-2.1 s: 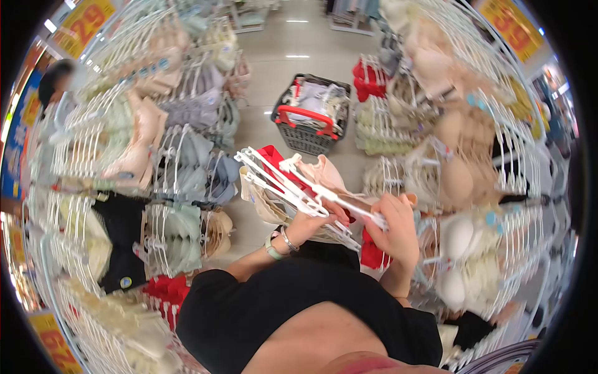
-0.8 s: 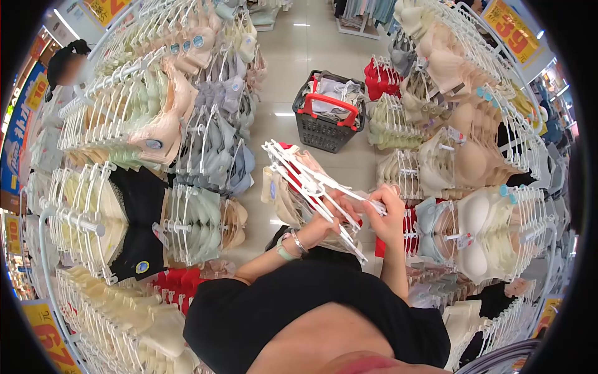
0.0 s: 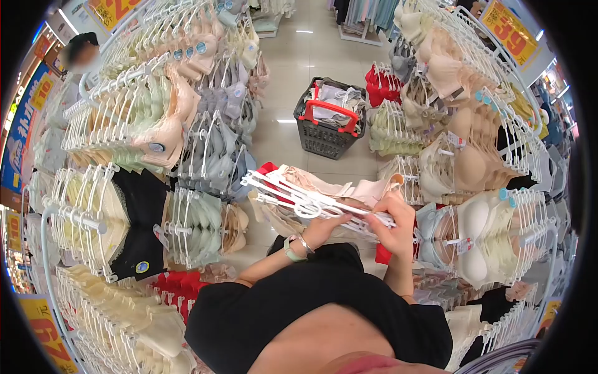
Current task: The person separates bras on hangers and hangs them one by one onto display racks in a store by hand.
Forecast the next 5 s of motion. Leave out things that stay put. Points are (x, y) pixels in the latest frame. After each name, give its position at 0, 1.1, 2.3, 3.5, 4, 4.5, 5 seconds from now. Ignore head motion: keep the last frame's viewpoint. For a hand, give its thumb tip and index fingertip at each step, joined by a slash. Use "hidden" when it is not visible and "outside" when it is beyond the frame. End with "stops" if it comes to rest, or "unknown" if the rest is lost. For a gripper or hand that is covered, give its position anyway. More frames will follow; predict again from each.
pale pink bra on hanger: (336, 190) (344, 211) (329, 199) (381, 114) (384, 115) (371, 130) (386, 159)
red bra on hanger: (280, 185) hidden (314, 159) (329, 70) (357, 61) (395, 73) (394, 98)
cream bra on hanger: (278, 215) hidden hidden (314, 91) (334, 70) hidden hidden
left hand: (349, 218)/(358, 206) (311, 206)/(319, 191) (296, 192)/(316, 187) (339, 94)/(347, 96) (351, 84)/(355, 83) (365, 87)/(372, 90) (371, 115)/(376, 118)
right hand: (367, 218)/(379, 215) (465, 210)/(454, 220) (387, 207)/(373, 200) (426, 141)/(421, 140) (422, 157)/(416, 152) (368, 201)/(364, 192) (399, 238)/(397, 230)

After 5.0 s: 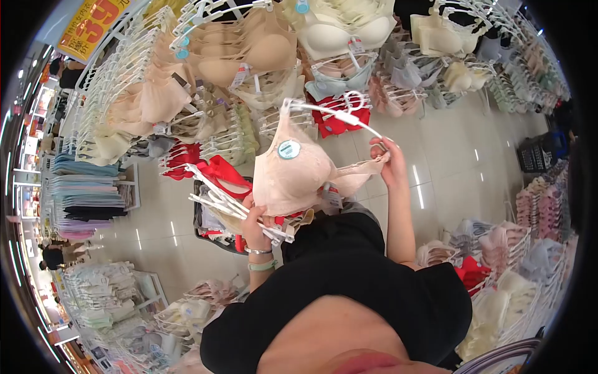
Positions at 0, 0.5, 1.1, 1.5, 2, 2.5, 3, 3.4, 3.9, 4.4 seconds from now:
pale pink bra on hanger: (308, 176) (378, 149) (405, 150) (418, 133) (423, 131) (397, 146) (406, 153) (422, 150) (440, 119) (447, 92)
red bra on hanger: (227, 180) (314, 129) (373, 112) (387, 96) (378, 107) (344, 141) (339, 145) (354, 135) (376, 105) (396, 93)
cream bra on hanger: hidden hidden hidden hidden (365, 128) (331, 162) (330, 170) (346, 158) (372, 126) (398, 112)
left hand: (261, 206)/(260, 197) (337, 169)/(334, 164) (381, 150)/(378, 145) (398, 133)/(394, 130) (394, 135)/(390, 132) (361, 164)/(357, 162) (352, 161)/(347, 161) (369, 154)/(365, 153) (392, 125)/(389, 123) (401, 103)/(398, 104)
right hand: (385, 140)/(376, 142) (442, 129)/(434, 131) (436, 167)/(435, 167) (454, 147)/(452, 145) (458, 141)/(459, 143) (444, 131)/(444, 138) (453, 145)/(453, 147) (468, 147)/(472, 159) (476, 106)/(476, 119) (457, 86)/(461, 96)

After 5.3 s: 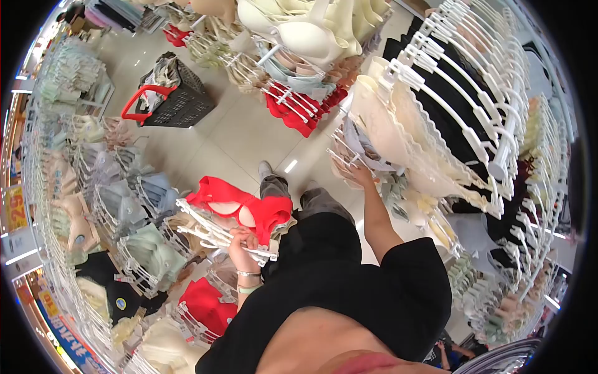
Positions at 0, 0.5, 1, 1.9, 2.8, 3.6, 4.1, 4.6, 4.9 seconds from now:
pale pink bra on hanger: (348, 166) (342, 166) (342, 163) (342, 161) (324, 191) hidden hidden hidden hidden
red bra on hanger: (241, 209) (249, 213) (263, 195) (251, 205) (235, 192) (268, 151) (263, 202) (276, 201) (273, 202)
cream bra on hanger: (224, 236) (229, 241) (244, 222) (230, 232) (217, 222) (230, 206) hidden hidden hidden
left hand: (243, 235)/(241, 235) (249, 240)/(246, 240) (263, 227)/(261, 226) (248, 233)/(246, 234) (283, 221)/(266, 186) (275, 205)/(279, 197) (234, 219)/(262, 204) (229, 217)/(260, 199) (229, 222)/(249, 198)
right hand: (350, 164)/(355, 168) (343, 160)/(347, 166) (348, 158)/(352, 160) (348, 159)/(351, 164) (296, 239)/(295, 226) (326, 201)/(318, 196) (382, 156)/(368, 162) (373, 159)/(359, 162) (371, 159)/(357, 163)

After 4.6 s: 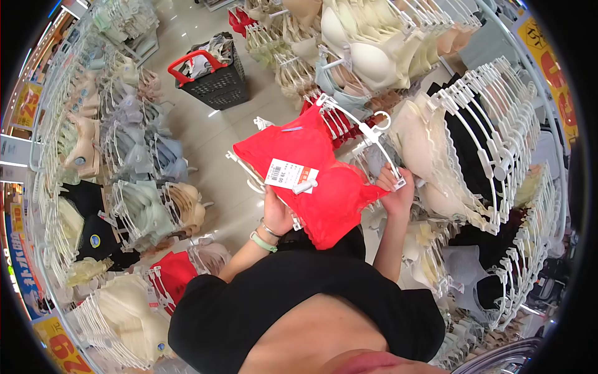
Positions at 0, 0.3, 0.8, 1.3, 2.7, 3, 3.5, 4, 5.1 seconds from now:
red bra on hanger: (313, 178) (312, 177) (307, 177) (309, 174) (288, 147) (301, 125) (307, 149) (310, 130) (309, 115)
light blue bra on hanger: hidden hidden hidden hidden (244, 173) (230, 160) (208, 109) (204, 80) (244, 73)
cream bra on hanger: hidden hidden hidden hidden (226, 182) (216, 171) (196, 119) (189, 84) (230, 77)
left hand: (263, 180)/(298, 173) (266, 181)/(290, 168) (290, 201)/(296, 187) (251, 181)/(274, 170) (235, 167)/(248, 164) (225, 154)/(236, 151) (201, 108)/(210, 108) (197, 83)/(205, 83) (226, 78)/(234, 78)
right hand: (402, 168)/(391, 167) (401, 168)/(390, 166) (400, 169)/(388, 167) (414, 180)/(400, 178) (410, 181)/(382, 178) (339, 149)/(330, 147) (314, 146)/(318, 146) (326, 138)/(326, 141) (319, 121)/(323, 122)

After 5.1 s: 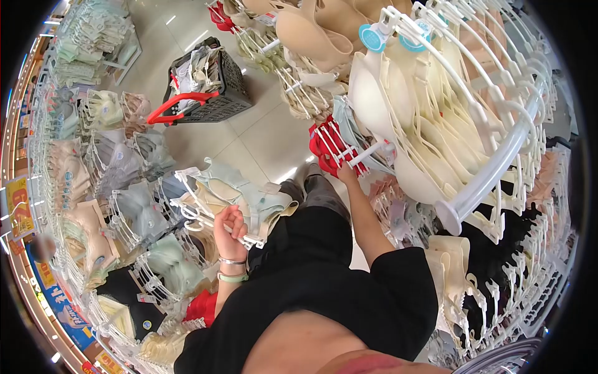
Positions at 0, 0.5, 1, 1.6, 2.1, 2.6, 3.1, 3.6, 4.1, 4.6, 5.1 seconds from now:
light blue bra on hanger: (245, 192) (247, 187) (230, 186) (215, 163) (190, 119) (168, 59) (156, 142) (224, 133) (277, 145) (309, 167) (318, 171)
cream bra on hanger: (229, 206) (228, 201) (203, 203) (177, 203) (140, 140) (135, 117) (150, 100) (170, 81) (215, 92) (230, 147) (246, 143)
left hand: (224, 210)/(235, 207) (227, 205)/(237, 202) (222, 204)/(244, 201) (209, 203)/(208, 168) (158, 151)/(168, 131) (149, 141)/(145, 103) (144, 112)/(177, 117) (169, 132)/(197, 124) (231, 144)/(237, 134) (263, 159)/(256, 159) (273, 164)/(272, 157)
right hand: (339, 166)/(343, 165) (334, 158)/(341, 157) (330, 163)/(339, 161) (236, 213)/(230, 203) (170, 155)/(169, 152) (141, 102)/(144, 90) (178, 211)/(186, 180) (284, 182)/(295, 156) (348, 188)/(353, 177) (362, 196)/(365, 190) (363, 187)/(364, 185)

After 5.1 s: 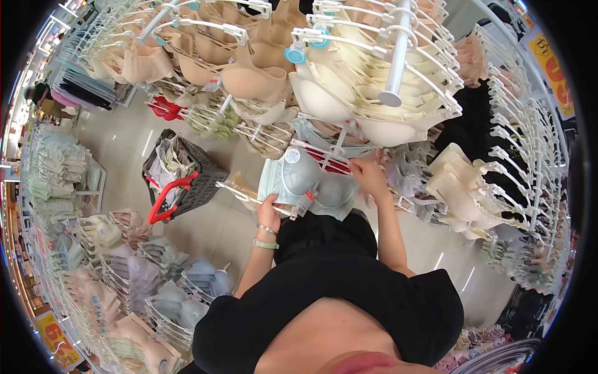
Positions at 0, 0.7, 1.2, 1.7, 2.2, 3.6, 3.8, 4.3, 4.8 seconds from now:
light blue bra on hanger: (313, 182) (322, 154) (319, 150) stops
cream bra on hanger: (245, 192) (256, 200) (250, 200) (221, 175) (163, 195) (197, 195) (188, 200) (168, 209) (195, 200)
left hand: (276, 195)/(272, 192) (262, 191)/(271, 185) (262, 188)/(274, 179) (263, 188)/(261, 165) (165, 180)/(169, 177) unknown
right hand: (352, 166)/(352, 165) (354, 147)/(353, 142) (358, 151)/(359, 148) (278, 210)/(283, 203) (210, 229)/(209, 226) (250, 165)/(247, 171) (226, 162)/(225, 167) (201, 168)/(199, 173) (249, 178)/(244, 180)

